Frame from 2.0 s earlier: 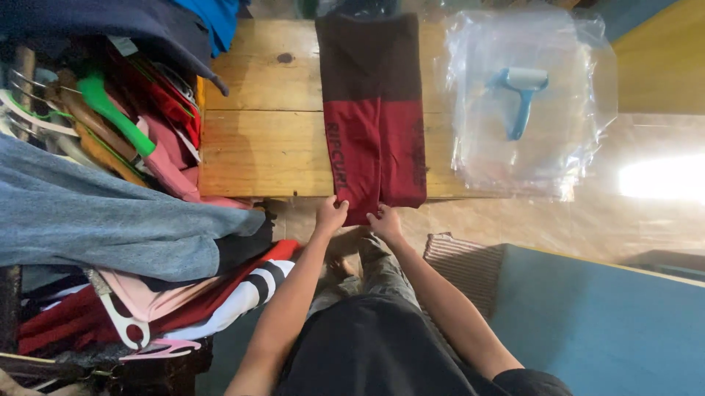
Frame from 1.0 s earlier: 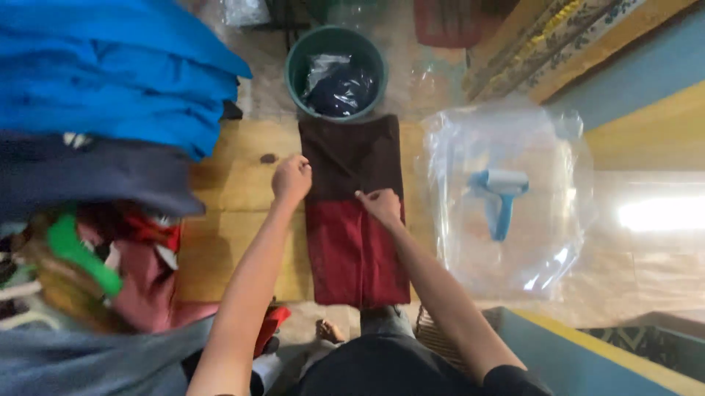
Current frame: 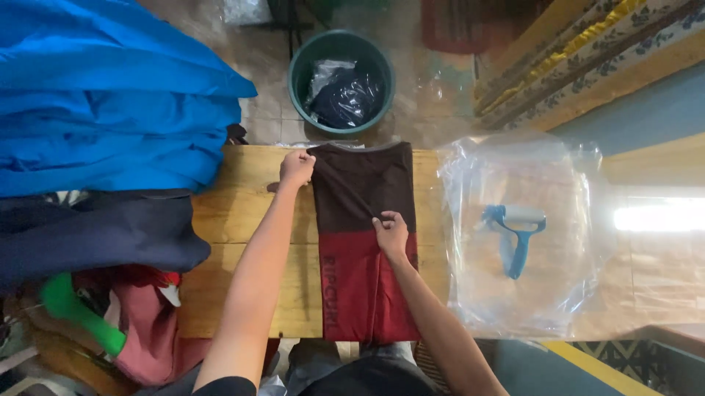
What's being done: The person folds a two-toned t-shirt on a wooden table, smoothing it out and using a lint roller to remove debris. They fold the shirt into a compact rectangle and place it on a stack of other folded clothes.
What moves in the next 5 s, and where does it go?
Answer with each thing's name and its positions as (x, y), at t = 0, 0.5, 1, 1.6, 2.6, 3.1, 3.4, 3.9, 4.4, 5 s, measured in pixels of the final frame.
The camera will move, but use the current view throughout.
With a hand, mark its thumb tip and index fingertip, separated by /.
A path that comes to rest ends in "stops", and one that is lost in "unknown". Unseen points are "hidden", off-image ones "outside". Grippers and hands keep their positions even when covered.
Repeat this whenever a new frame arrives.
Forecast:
left hand: (313, 158)/(313, 161) (314, 153)/(312, 148) (322, 158)/(321, 159) (355, 187)/(336, 157) (330, 333)/(319, 324) (334, 337)/(324, 333) (333, 340)/(334, 343) (324, 374)/(317, 361) (332, 327)/(333, 319) (334, 298)/(336, 291)
right hand: (376, 220)/(383, 214) (371, 217)/(382, 206) (378, 210)/(380, 213) (350, 232)/(360, 206) (365, 317)/(369, 317) (360, 336)/(368, 335) (358, 339)/(369, 322) (376, 353)/(381, 346) (392, 305)/(393, 299) (498, 260)/(508, 259)

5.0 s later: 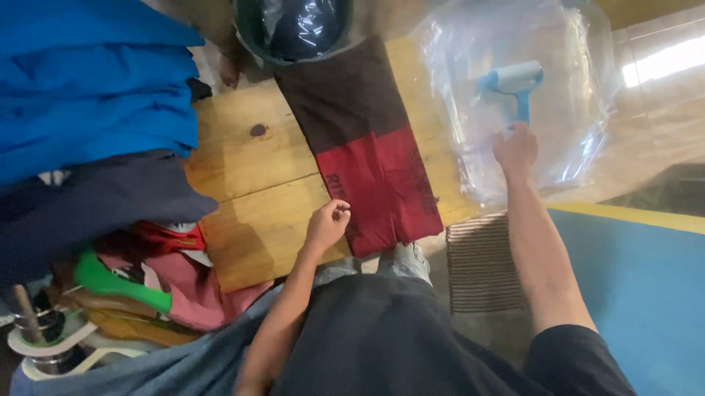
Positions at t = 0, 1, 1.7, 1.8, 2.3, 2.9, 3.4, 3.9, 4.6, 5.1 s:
brown and red long-sleeved t-shirt: (361, 148) (361, 148) (370, 163) (373, 174) (371, 175) (368, 170) (368, 170) (372, 170) (370, 145) (368, 147)
blue lint roller: (520, 97) (400, 102) (342, 186) (346, 199) (338, 149) (381, 134) (391, 70) (345, 89) (256, 221) (254, 223)
left hand: (349, 215)/(349, 209) (376, 158)/(363, 142) (344, 196)/(354, 194) (349, 205)/(358, 203) (341, 149)/(349, 148) (383, 142)/(376, 145) (397, 73)/(387, 81) (350, 92)/(340, 98) (263, 227)/(261, 230) (371, 253)/(361, 271)
right hand: (500, 132)/(511, 128) (410, 128)/(410, 130) (377, 198)/(376, 171) (378, 214)/(378, 186) (370, 182)/(370, 154) (375, 180)/(377, 148) (376, 182)/(380, 145) (377, 174)/(380, 140) (354, 104)/(360, 69) (436, 221)/(443, 222)

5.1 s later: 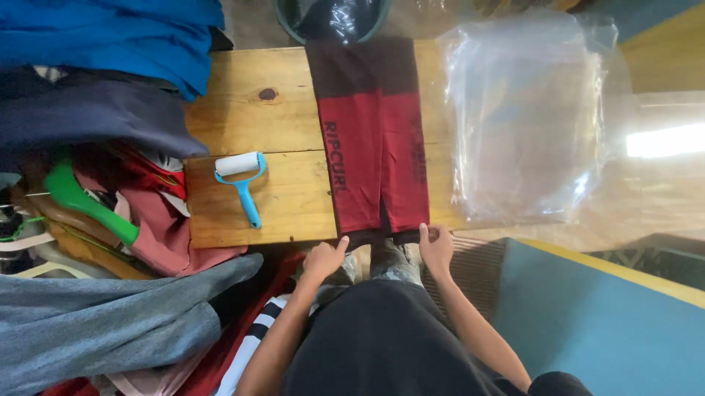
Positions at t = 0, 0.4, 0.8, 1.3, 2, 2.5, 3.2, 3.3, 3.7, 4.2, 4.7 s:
brown and red long-sleeved t-shirt: (371, 137) (370, 142) (366, 156) (365, 128) (369, 149) (380, 143) (378, 139) (375, 140) (379, 129) (379, 126) (370, 108)
left hand: (350, 240)/(336, 258) (348, 229)/(343, 234) (339, 264)/(336, 272) (312, 151)/(316, 168) (349, 194)/(334, 191) (344, 170)/(336, 158) (338, 91)/(337, 84) (336, 92)/(333, 85) (328, 80)/(330, 75) (341, 106)/(320, 84) (335, 133)/(316, 122)
right hand: (420, 225)/(427, 228) (422, 221)/(426, 230) (413, 263)/(425, 244) (421, 133)/(416, 149) (403, 188)/(406, 170) (432, 172)/(430, 157) (418, 95)/(418, 94) (415, 96)/(416, 97) (422, 74)/(423, 72) (416, 109)/(442, 92) (408, 101)/(423, 88)

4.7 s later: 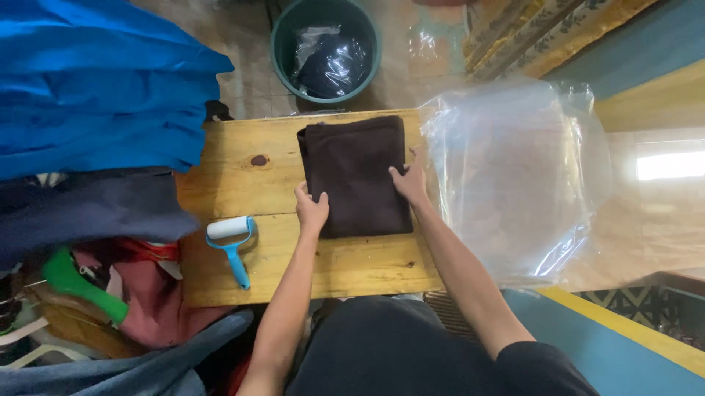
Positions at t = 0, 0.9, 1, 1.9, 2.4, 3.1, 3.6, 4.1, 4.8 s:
brown and red long-sleeved t-shirt: (356, 177) (356, 193) (356, 192) (353, 186) (353, 186) (349, 206) (346, 207) (352, 210) (310, 220)
left hand: (324, 195)/(307, 185) (322, 225)/(314, 219) (320, 221)/(319, 215) (362, 229)/(359, 205) (348, 217)/(331, 190) (346, 274)/(332, 231) (326, 254)/(308, 241) (319, 260)/(315, 255) (223, 130)/(235, 135)
right hand: (392, 168)/(408, 154) (399, 223)/(407, 223) (405, 220)/(411, 220) (366, 221)/(372, 196) (381, 194)/(396, 171) (376, 227)/(387, 226) (385, 248)/(402, 235) (393, 264)/(403, 251) (412, 112)/(416, 106)

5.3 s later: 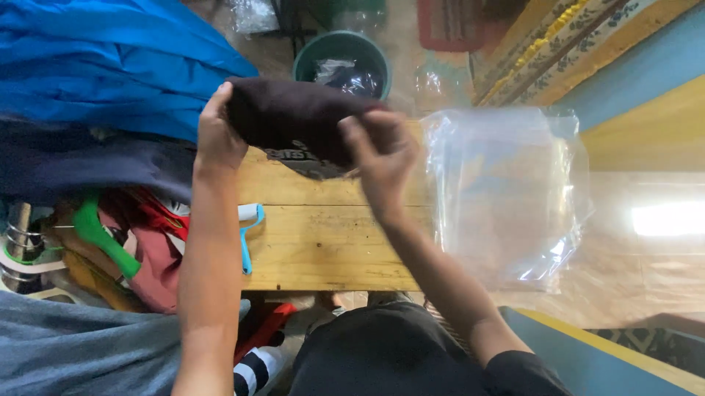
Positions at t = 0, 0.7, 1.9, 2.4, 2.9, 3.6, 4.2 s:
brown and red long-sleeved t-shirt: (303, 123) (270, 113) (330, 86) (326, 78) (337, 58) (351, 173) (351, 202)
left hand: (232, 76)/(246, 82) (178, 58)/(204, 43) unknown
right hand: (347, 123)/(366, 115) (346, 140)/(334, 130) outside/(456, 12) (405, 43)/(393, 16) (437, 16)/(449, 1) (384, 201)/(404, 196) (418, 254)/(403, 251)

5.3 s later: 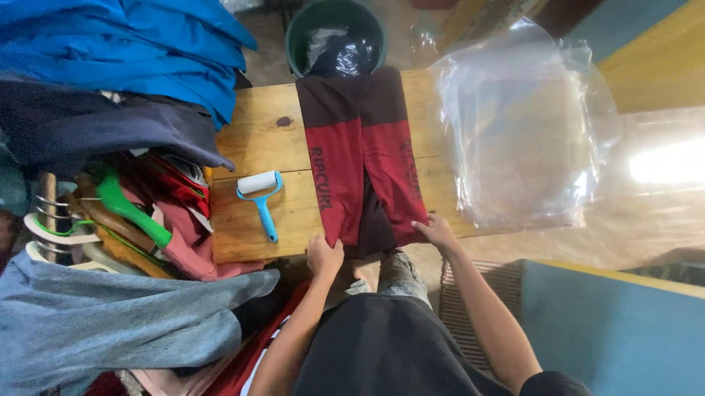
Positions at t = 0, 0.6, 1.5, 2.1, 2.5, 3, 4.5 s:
left hand: (339, 239)/(326, 238) (358, 247)/(354, 235) (365, 245)/(364, 241) (364, 247)/(345, 246) (354, 213)/(345, 205) (403, 183)/(390, 178) (313, 123)/(300, 107)
right hand: (411, 223)/(416, 218) (402, 226)/(406, 224) (421, 221)/(430, 208) (435, 234)/(441, 232) (404, 192)/(421, 183) (400, 187)/(411, 186) (416, 229)/(422, 222)

